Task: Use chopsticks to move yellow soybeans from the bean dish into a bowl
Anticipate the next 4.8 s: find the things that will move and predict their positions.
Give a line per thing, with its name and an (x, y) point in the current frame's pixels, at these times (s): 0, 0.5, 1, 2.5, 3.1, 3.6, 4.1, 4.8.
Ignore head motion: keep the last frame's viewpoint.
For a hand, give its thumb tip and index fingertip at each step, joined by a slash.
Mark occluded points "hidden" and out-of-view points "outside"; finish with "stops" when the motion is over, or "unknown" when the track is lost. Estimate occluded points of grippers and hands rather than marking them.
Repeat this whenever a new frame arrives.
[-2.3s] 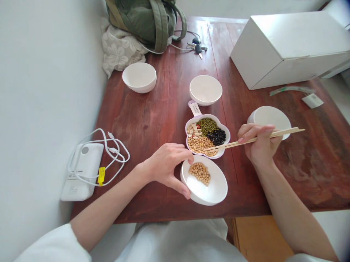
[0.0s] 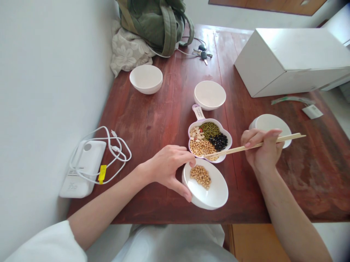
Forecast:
pair of wooden chopsticks: (250, 146) (257, 145) (251, 147) (257, 146) (256, 146) (259, 145) (249, 146) (254, 146)
right hand: (280, 130)/(250, 150) (278, 133)/(246, 148) (276, 132)/(246, 150) (281, 132)/(249, 150) (281, 131)/(251, 151) (282, 131)/(253, 150) (268, 132)/(242, 149) (274, 132)/(247, 149)

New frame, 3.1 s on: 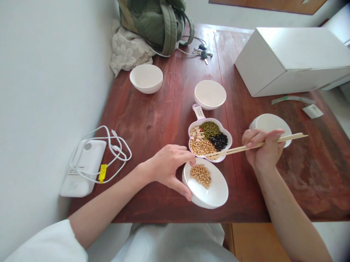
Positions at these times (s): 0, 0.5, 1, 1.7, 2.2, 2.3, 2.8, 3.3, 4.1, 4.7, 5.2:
pair of wooden chopsticks: (256, 146) (259, 144) (250, 146) (255, 145) (256, 146) (256, 146) (254, 146) (250, 145) (250, 142) (239, 146) (239, 147)
right hand: (281, 130)/(251, 150) (283, 130)/(253, 150) (268, 131)/(243, 148) (275, 132)/(247, 148) (278, 131)/(249, 150) (277, 131)/(249, 151) (273, 130)/(247, 149) (269, 128)/(246, 149) (276, 129)/(246, 146) (256, 137)/(233, 149) (258, 143)/(232, 150)

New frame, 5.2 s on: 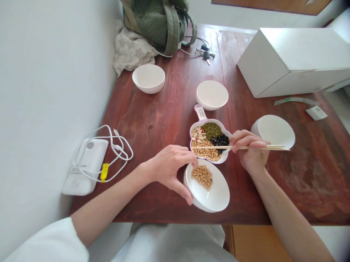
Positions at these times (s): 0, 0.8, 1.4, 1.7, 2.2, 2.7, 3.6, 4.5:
pair of wooden chopsticks: (241, 148) (244, 146) (244, 147) (243, 146) (242, 147) (243, 147) (240, 148) (252, 144)
right hand: (260, 144)/(233, 151) (267, 140)/(238, 147) (256, 140)/(235, 146) (250, 141)/(233, 147) (250, 142)/(234, 147) (253, 142)/(235, 149) (248, 145)/(231, 148) (267, 133)/(245, 145)

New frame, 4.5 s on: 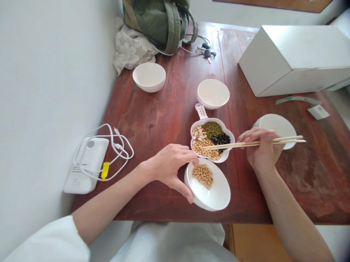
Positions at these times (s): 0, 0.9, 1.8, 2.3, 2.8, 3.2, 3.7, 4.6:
pair of wooden chopsticks: (253, 143) (261, 144) (263, 144) (262, 147) (266, 145) (268, 146) (258, 149) (263, 146)
right hand: (269, 132)/(247, 144) (287, 131)/(256, 146) (285, 133)/(256, 147) (289, 135)/(258, 150) (287, 135)/(258, 149) (302, 138)/(258, 151) (279, 141)/(247, 153) (281, 139)/(249, 151)

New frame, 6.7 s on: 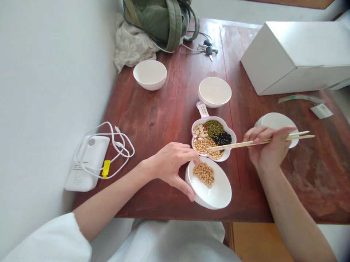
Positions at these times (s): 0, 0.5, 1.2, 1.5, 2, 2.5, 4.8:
pair of wooden chopsticks: (260, 142) (252, 145) (250, 145) (257, 143) (261, 144) (247, 145) (276, 234)
right hand: (294, 127)/(256, 146) (286, 129)/(251, 149) (283, 130)/(249, 149) (286, 130)/(251, 147) (299, 129)/(258, 147) (271, 133)/(242, 149) (254, 217)/(261, 234)

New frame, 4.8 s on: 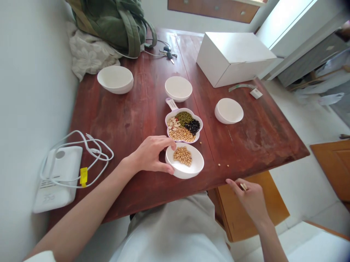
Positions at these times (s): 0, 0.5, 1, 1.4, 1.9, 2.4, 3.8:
pair of wooden chopsticks: (243, 187) (238, 179) (236, 173) (224, 158) (217, 172) (223, 164) (157, 182)
white bowl with soybeans: (185, 160) (185, 160) (185, 160) (184, 160) (184, 162) (184, 161) (140, 130)
left hand: (175, 177)/(173, 151) (175, 177)/(173, 151) (175, 176)/(173, 152) (175, 178)/(173, 152) (174, 181)/(172, 153) (175, 178)/(171, 153) (95, 154)/(134, 123)
right hand: (227, 181)/(235, 192) (232, 175)/(230, 169) (217, 169)/(218, 168) (202, 162)/(211, 164) (196, 198)/(205, 176) (203, 169)/(211, 169) (137, 185)/(138, 184)

